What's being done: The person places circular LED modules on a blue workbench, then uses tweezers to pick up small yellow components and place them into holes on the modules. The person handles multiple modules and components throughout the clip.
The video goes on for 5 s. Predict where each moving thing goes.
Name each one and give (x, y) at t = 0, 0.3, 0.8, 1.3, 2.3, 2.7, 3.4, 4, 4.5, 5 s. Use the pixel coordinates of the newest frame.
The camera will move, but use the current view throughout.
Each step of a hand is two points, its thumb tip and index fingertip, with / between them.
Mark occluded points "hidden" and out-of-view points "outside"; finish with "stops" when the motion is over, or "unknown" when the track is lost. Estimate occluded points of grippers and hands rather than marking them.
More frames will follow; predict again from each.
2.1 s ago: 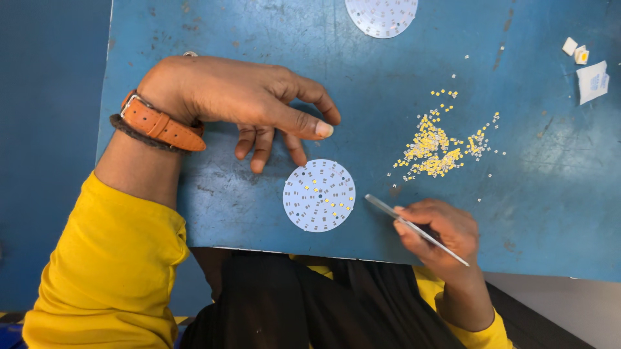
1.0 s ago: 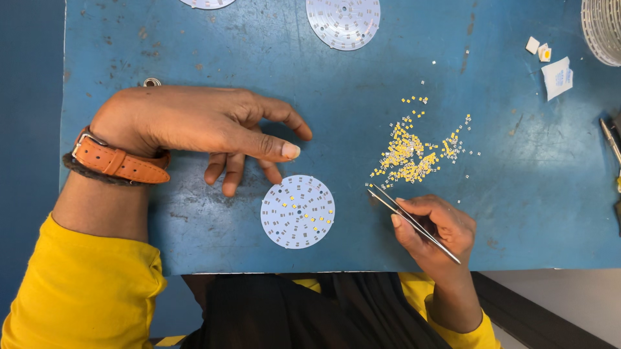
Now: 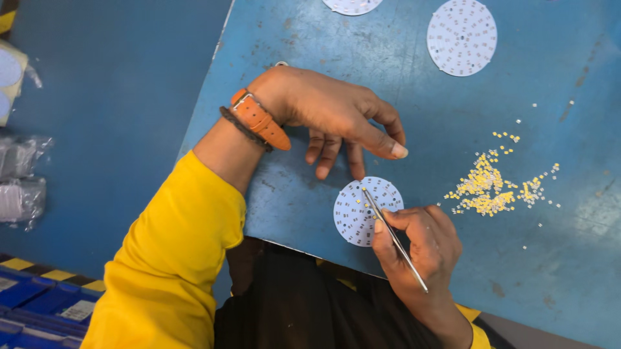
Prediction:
metal tweezers: (396, 241) (425, 251) (473, 249) (442, 271) (472, 270) (472, 254) (469, 255) (473, 266) (402, 297) (440, 298)
right hand: (374, 222)/(389, 217) (410, 229)/(421, 224) (456, 228)/(463, 224) (416, 261)/(426, 251) (452, 248)/(458, 243) (454, 235)/(465, 229) (449, 238)/(461, 231) (448, 248)/(457, 242) (389, 272)/(400, 271) (423, 277)/(428, 271)

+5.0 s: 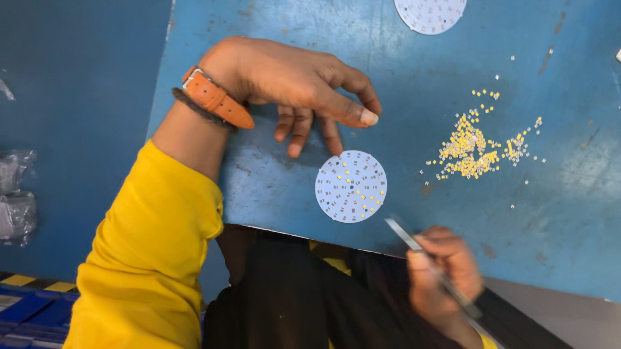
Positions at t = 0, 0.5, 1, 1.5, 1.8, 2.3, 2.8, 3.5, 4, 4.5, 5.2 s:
metal tweezers: (433, 268) (443, 238) (442, 244) (541, 193) (487, 233) (447, 239) (433, 235) (385, 250) (442, 229) (433, 210) (366, 224)
round white LED board: (350, 186) (332, 179) (328, 190) stops
left hand: (368, 125)/(371, 114) (375, 88)/(379, 69) (374, 111)/(371, 103) (373, 117)/(367, 106) (367, 117)/(367, 107) (366, 119)/(365, 109) (365, 119)/(367, 107) (371, 117)/(369, 104) (361, 120)/(362, 109) (363, 122)/(361, 109) (368, 122)/(367, 110)
right hand: (415, 248)/(420, 242) (447, 241)/(435, 237) (442, 246)/(430, 237) (536, 176)/(529, 174) (472, 225)/(469, 213) (425, 221)/(433, 215) (417, 220)/(426, 210) (365, 234)/(376, 224) (422, 203)/(433, 199) (414, 192)/(426, 184) (344, 210)/(355, 202)

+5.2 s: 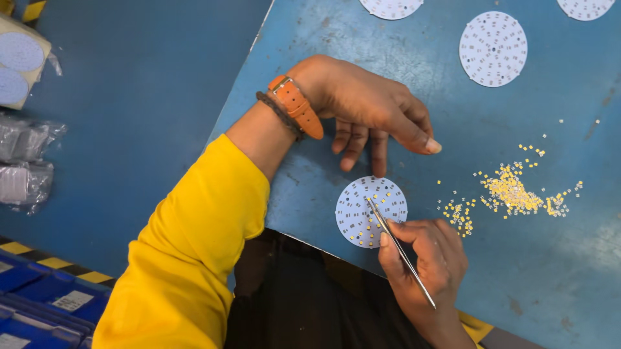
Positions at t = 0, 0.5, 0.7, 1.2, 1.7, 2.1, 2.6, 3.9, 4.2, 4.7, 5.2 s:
metal tweezers: (402, 253) (457, 245) (455, 241) (413, 266) (408, 262) (474, 274) (450, 271) (468, 263) (466, 265) (405, 246) (392, 233)
left hand: (431, 153)/(418, 143) (428, 154)/(417, 146) (427, 154)/(412, 144) (430, 152)/(418, 144) (432, 153)/(418, 142) (417, 153)/(410, 144) (423, 153)/(413, 142) (418, 151)/(411, 138) (419, 150)/(412, 138) (423, 148)/(413, 141) unknown
right hand: (381, 234)/(394, 229) (430, 223)/(446, 221) (438, 221)/(454, 218) (394, 242)/(409, 238) (388, 242)/(404, 234) (457, 245)/(469, 243) (428, 242)/(441, 241) (449, 238)/(465, 237) (445, 241)/(462, 235) (390, 226)/(405, 223) (373, 211)/(390, 211)

